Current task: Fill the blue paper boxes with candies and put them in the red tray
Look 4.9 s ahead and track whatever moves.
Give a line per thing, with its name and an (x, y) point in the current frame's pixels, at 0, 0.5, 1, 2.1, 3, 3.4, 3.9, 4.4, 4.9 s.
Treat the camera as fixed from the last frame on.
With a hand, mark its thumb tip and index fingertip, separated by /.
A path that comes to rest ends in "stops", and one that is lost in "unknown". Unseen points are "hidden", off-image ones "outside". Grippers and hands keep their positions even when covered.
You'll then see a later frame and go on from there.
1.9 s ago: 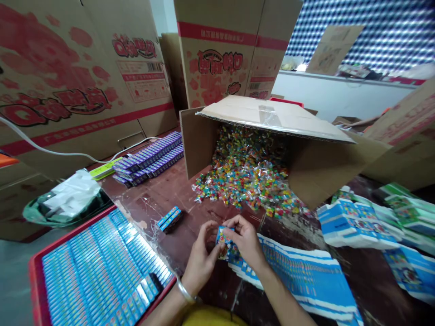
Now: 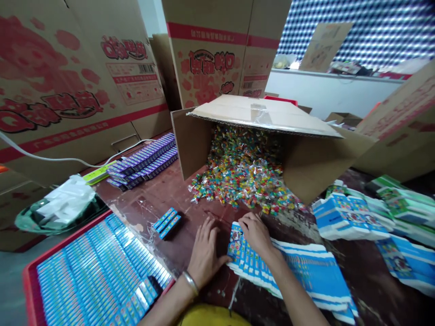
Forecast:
small blue paper box: (235, 243) (237, 235) (224, 246) (227, 247) (224, 252) (222, 241) (214, 232) (224, 237) (225, 234)
small wrapped candy: hidden hidden hidden hidden hidden hidden (236, 206) (236, 217) hidden
left hand: (230, 258)/(222, 231) (241, 253)/(232, 226) (231, 248)/(238, 241) (225, 244)/(222, 233) (224, 246)/(223, 228) (216, 238)/(208, 235) (212, 241)/(211, 238) (224, 247)/(221, 241) (228, 246)/(222, 225)
right hand: (242, 221)/(238, 223) (240, 220)/(240, 225) (234, 244)/(235, 237) (232, 231)/(233, 232) (229, 229)/(231, 235) (237, 214)/(237, 215) (240, 205)/(237, 204) (225, 220)/(230, 220) (229, 228)/(227, 225)

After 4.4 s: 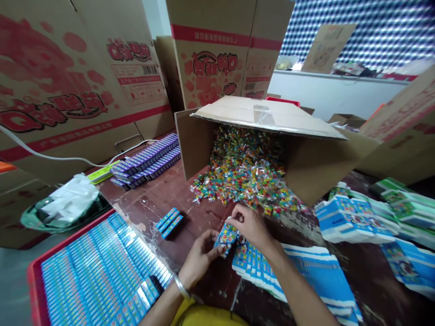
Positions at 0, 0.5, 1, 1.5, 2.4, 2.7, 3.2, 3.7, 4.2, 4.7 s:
small blue paper box: (226, 238) (228, 235) (228, 245) (225, 243) (178, 224) (175, 227) stops
small blue paper box: hidden hidden hidden hidden (241, 248) (241, 248) (241, 240) (229, 254) (228, 240) (231, 246)
left hand: (226, 248)/(224, 242) (231, 246)/(224, 226) (227, 246)/(219, 229) (224, 246)/(221, 225) (180, 225)/(174, 218) (229, 260)/(223, 233) (246, 260)/(238, 230) (237, 258)/(243, 248) (228, 238)/(223, 228) (231, 245)/(229, 234)
right hand: (228, 220)/(232, 221) (231, 229)/(230, 225) (227, 227)/(232, 228) (226, 231)/(228, 231) (243, 230)/(242, 211) (251, 224)/(245, 223) (245, 224)/(247, 231) (237, 256)/(240, 251) (234, 236)/(234, 237) (236, 234)/(236, 235)

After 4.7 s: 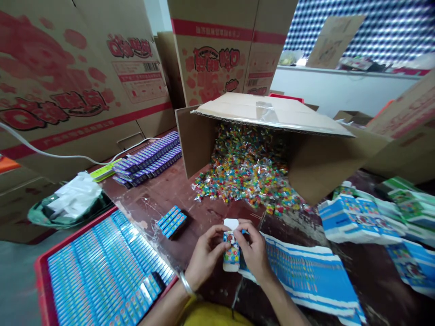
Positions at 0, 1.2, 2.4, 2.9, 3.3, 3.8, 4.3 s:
small blue paper box: (232, 245) (226, 252) (223, 236) (228, 232) (229, 233) (226, 243) (224, 246)
left hand: (231, 244)/(229, 233) (227, 245)/(225, 224) (223, 247)/(222, 239) (229, 244)/(227, 229) (230, 243)/(223, 216) (227, 244)/(225, 232) (224, 243)/(219, 230)
right hand: (237, 233)/(237, 234) (231, 228)/(234, 235) (254, 200)/(252, 204) (236, 220)/(232, 220) (236, 232)/(238, 216) (232, 232)/(232, 233) (226, 228)/(229, 229)

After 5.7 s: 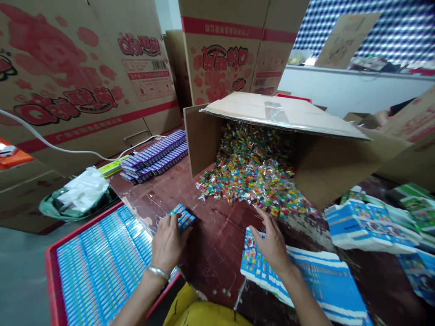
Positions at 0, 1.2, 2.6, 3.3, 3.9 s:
small blue paper box: (249, 253) (235, 244) (236, 249) (233, 254) (229, 256)
left hand: (190, 226)/(184, 219) (242, 256)/(247, 235) (234, 248)/(234, 233) (232, 250)/(230, 232) (228, 246)/(226, 233)
right hand: (255, 225)/(258, 208) (242, 250)/(240, 236) (240, 235)/(238, 235) (236, 232)/(240, 236) (230, 275)/(230, 239)

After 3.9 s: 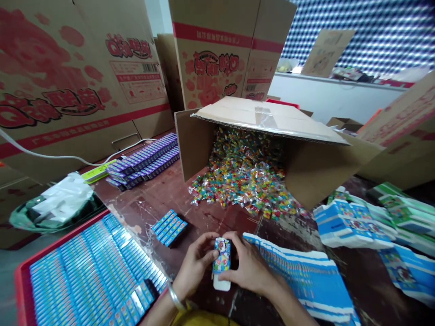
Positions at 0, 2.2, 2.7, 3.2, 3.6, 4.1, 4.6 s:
small blue paper box: (222, 263) hidden hidden (224, 250) (209, 252) (183, 231) (182, 238)

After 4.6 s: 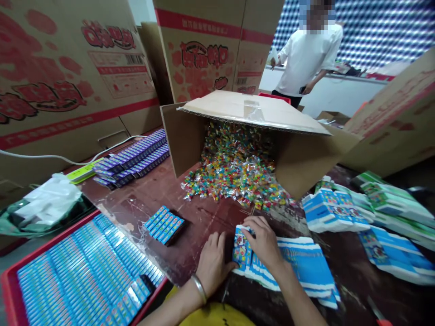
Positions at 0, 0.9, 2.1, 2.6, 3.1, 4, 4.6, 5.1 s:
small blue paper box: (241, 248) (219, 240) (220, 256) (219, 256) (219, 255) (222, 238) (220, 237) (222, 248)
left hand: (236, 264)/(229, 234) (223, 240)/(227, 237) (221, 247)/(213, 234) (219, 248)/(217, 230) (215, 241)/(208, 238) (222, 247)/(221, 241) (222, 245)/(217, 224) (222, 248)/(213, 232)
right hand: (244, 228)/(242, 228) (230, 236)/(233, 232) (223, 234)/(227, 237) (225, 233)/(226, 240) (241, 221)/(241, 205) (232, 219)/(228, 219) (225, 233)/(224, 225) (223, 232)/(227, 231)

